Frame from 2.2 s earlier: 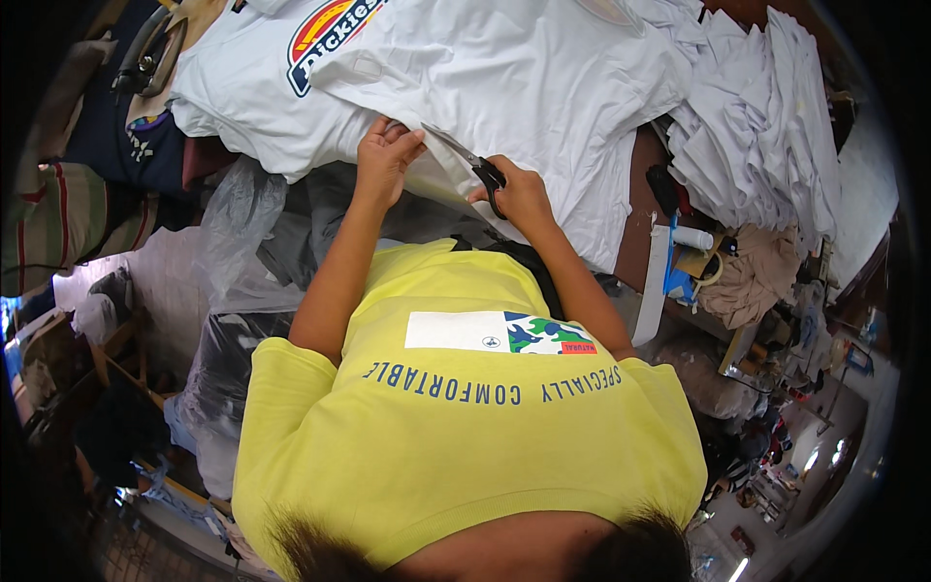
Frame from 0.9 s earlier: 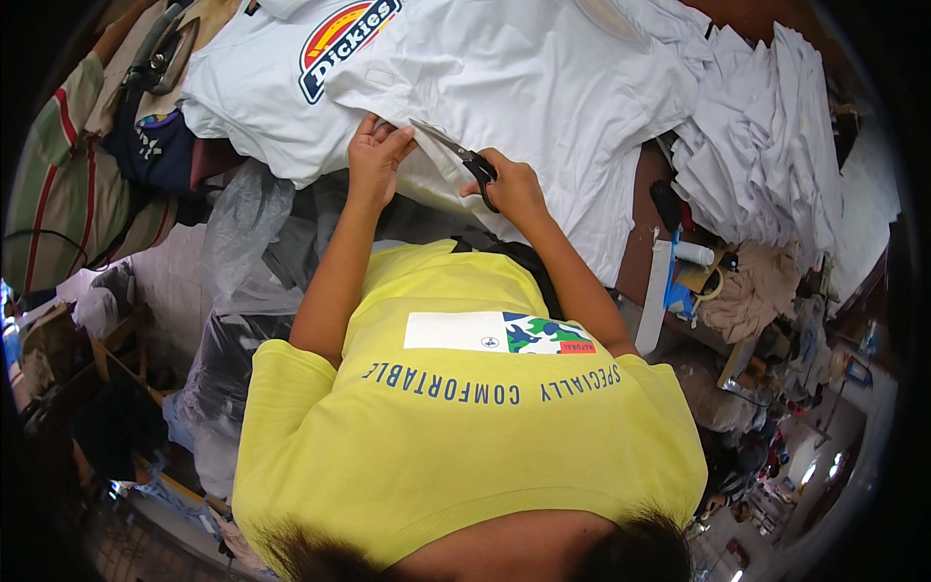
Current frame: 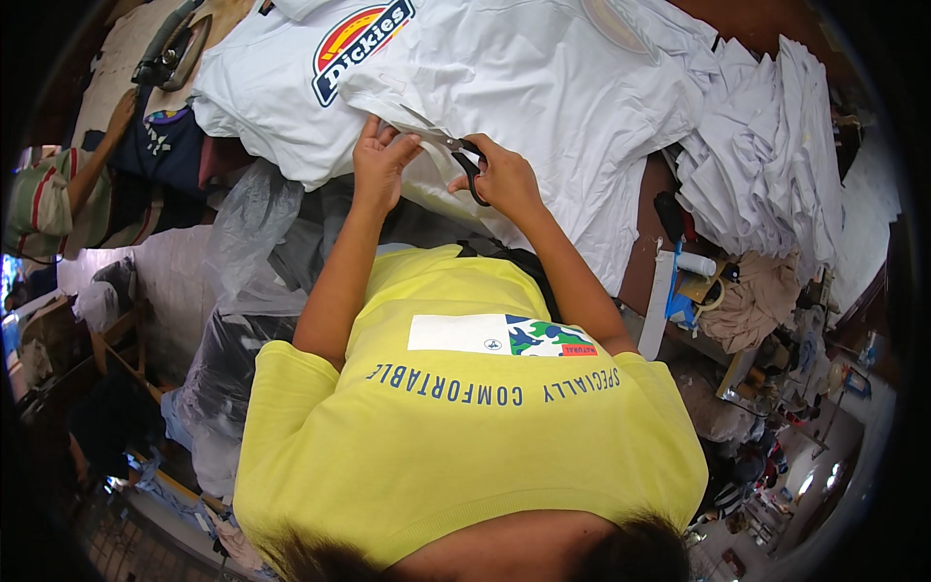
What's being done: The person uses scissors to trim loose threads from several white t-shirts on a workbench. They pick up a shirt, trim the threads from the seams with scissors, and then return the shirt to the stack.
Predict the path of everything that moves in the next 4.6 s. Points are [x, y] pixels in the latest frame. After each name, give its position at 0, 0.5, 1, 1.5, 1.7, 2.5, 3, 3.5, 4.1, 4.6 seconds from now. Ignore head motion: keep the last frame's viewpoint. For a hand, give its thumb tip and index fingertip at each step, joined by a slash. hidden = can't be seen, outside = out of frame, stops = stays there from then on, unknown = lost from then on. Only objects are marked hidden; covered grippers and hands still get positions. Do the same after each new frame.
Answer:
black-handled scissors: [457, 150] [447, 148] [442, 143] [438, 138] [474, 139] [660, 296] [677, 254] [627, 176] [621, 172] [677, 199]
white Dickies t-shirt: [532, 102] [529, 100] [531, 98] [528, 96] [528, 94] [547, 127] [560, 103] [549, 99] [542, 97] [562, 105]
left hand: [415, 136]/[393, 103] [404, 135]/[378, 100] [396, 129]/[373, 95] [402, 128]/[377, 94] [399, 125]/[371, 90] [379, 80]/[367, 46] [406, 79]/[406, 66] [485, 174]/[505, 148] [434, 164]/[454, 149] [469, 122]/[480, 107]
right hand: [453, 183]/[470, 146] [446, 184]/[464, 143] [450, 176]/[464, 145] [440, 174]/[459, 144] [464, 182]/[494, 145] [630, 297]/[640, 284] [641, 244]/[659, 242] [600, 190]/[617, 182] [600, 193]/[617, 182] [635, 216]/[661, 202]

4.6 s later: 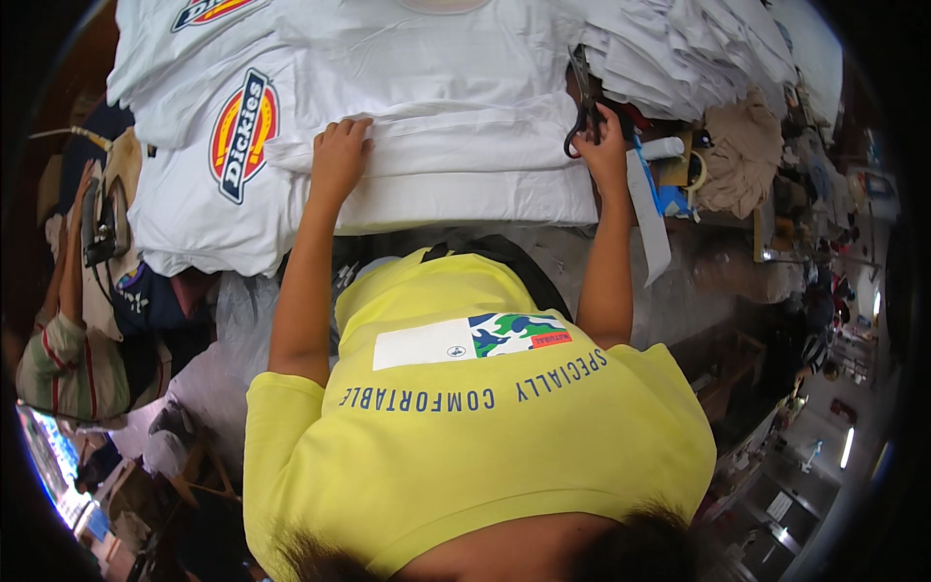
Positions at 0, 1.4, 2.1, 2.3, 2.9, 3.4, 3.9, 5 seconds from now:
black-handled scissors: [585, 102] [619, 203] stops
white Dickies t-shirt: [439, 76] [459, 154] [489, 123] [517, 188] [497, 225] [550, 290] [519, 216] [486, 104]
left hand: [366, 142]/[367, 123] [339, 280]/[366, 260] [467, 173]/[468, 150] [444, 168]/[445, 140] [357, 130]/[355, 96] [263, 170]/[257, 110] [276, 226]/[295, 184] [435, 183]/[438, 176]
right hand: [572, 136]/[590, 109] [434, 171]/[424, 143] [585, 141]/[623, 99] [572, 174]/[612, 127] [757, 207]/[802, 274] [732, 238]/[786, 255] [669, 198]/[647, 200] [437, 104]/[442, 99]

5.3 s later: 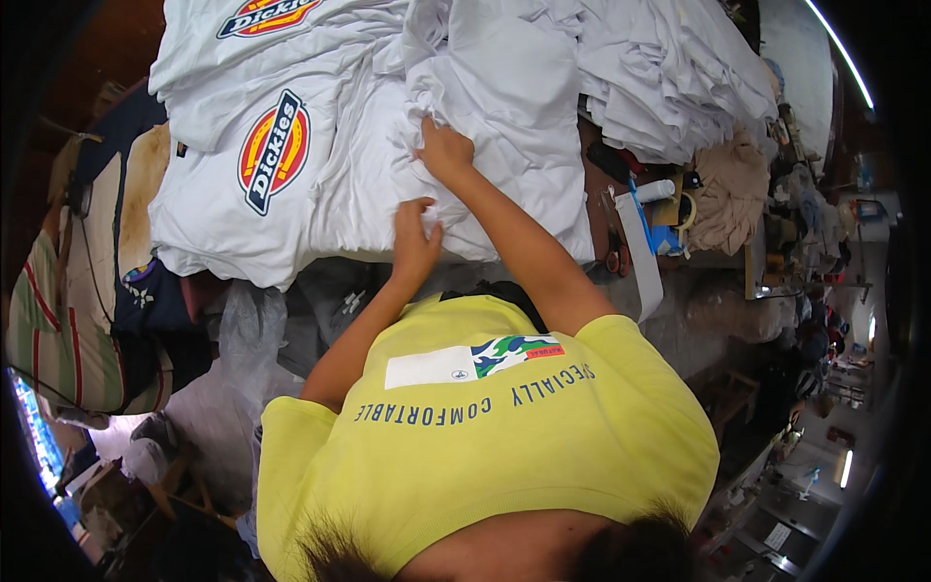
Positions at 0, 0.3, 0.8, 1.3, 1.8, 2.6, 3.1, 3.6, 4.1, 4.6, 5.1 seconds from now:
white Dickies t-shirt: [498, 134] [493, 134] [523, 175] [630, 385] [679, 404] [627, 361] [547, 364] [608, 43] [434, 162] [432, 174] [460, 171]
left hand: [441, 224]/[432, 205] [428, 218]/[416, 212] [404, 198]/[407, 188] [459, 191]/[472, 181] [604, 249]/[636, 206] [516, 277]/[584, 277] [210, 21]/outside unknown
right hand: [413, 152]/[426, 125] [424, 176]/[436, 157] [654, 178]/[639, 163] [792, 484]/[803, 454] [721, 531]/[748, 516] [784, 465]/[793, 450] [820, 208]/[814, 185] [863, 131]/[853, 105] [598, 249]/[607, 236] [594, 239]/[604, 234] [505, 258]/[506, 228]

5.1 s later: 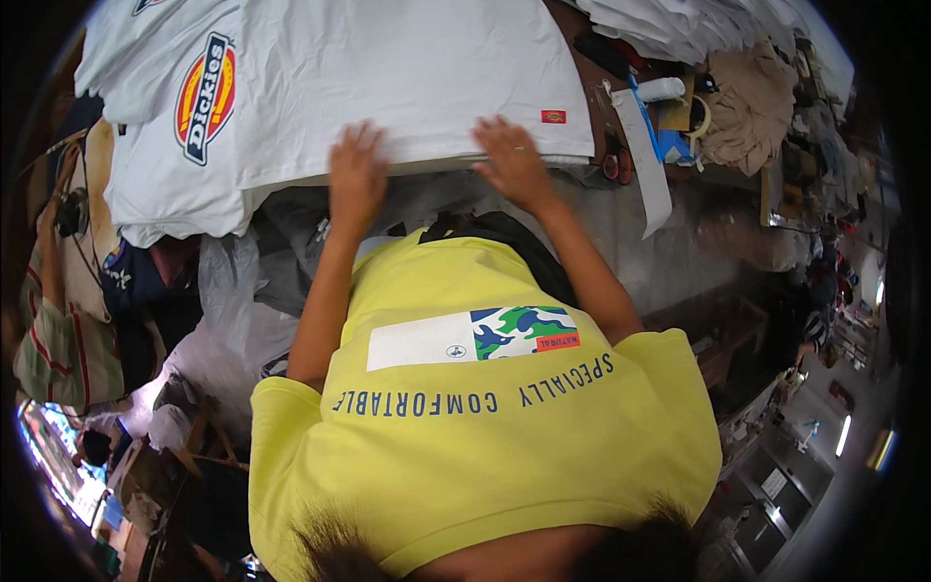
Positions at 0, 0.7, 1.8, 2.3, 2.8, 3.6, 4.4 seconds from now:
white Dickies t-shirt: [415, 70] [415, 65] [396, 52] [405, 31] [410, 15] [389, 11] [398, 21]
left hand: [384, 161]/[381, 130] [284, 178]/[286, 149] [416, 137]/[413, 103] [457, 106]/[456, 87] [444, 83]/[428, 86] [425, 97]/[411, 96] [453, 118]/[452, 93]
right hand: [479, 165]/[477, 130] [576, 155]/[567, 134] [492, 129]/[497, 98] [607, 111]/[615, 97] [550, 31]/[559, 20] [696, 168]/[690, 173] [470, 69]/[474, 66]

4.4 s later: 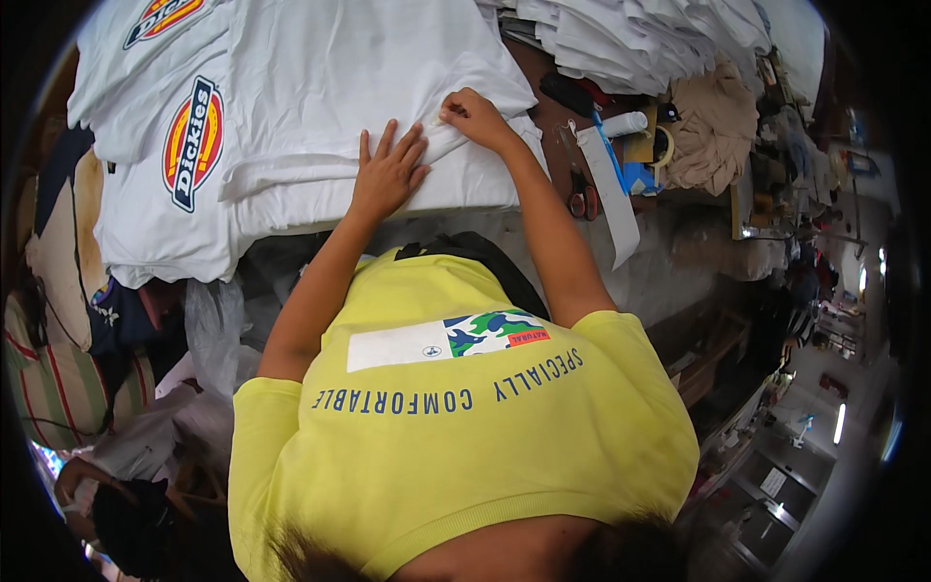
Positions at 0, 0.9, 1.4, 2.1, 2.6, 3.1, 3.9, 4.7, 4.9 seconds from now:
right hand: [440, 118]/[443, 114] [437, 122]/[443, 107] [447, 105]/[447, 103] [438, 123]/[439, 111] [447, 127]/[439, 126] [448, 127]/[439, 127] [468, 106]/[467, 104] [448, 128]/[439, 127] [447, 126]/[438, 127]

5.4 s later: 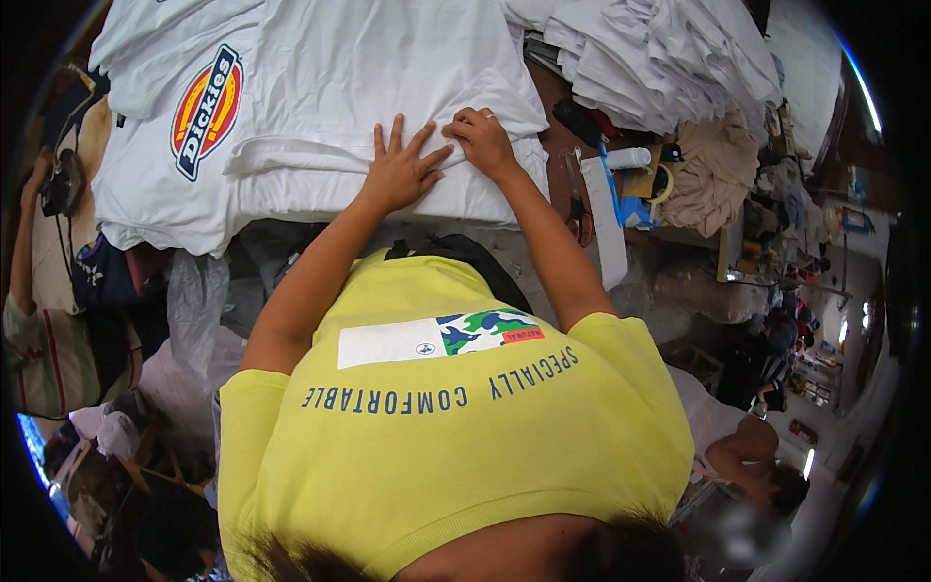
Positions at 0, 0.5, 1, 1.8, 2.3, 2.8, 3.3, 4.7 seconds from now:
white Dickies t-shirt: [386, 70] [384, 72] [388, 72] [402, 49] [437, 166] [417, 274] [430, 134] [469, 181]
right hand: [459, 135]/[452, 135] [455, 131]/[451, 128] [477, 115]/[476, 110] [497, 110]/[512, 82] [688, 254]/[687, 249] [684, 212]/[666, 190] [549, 230]/[547, 218] [717, 157]/[717, 134]

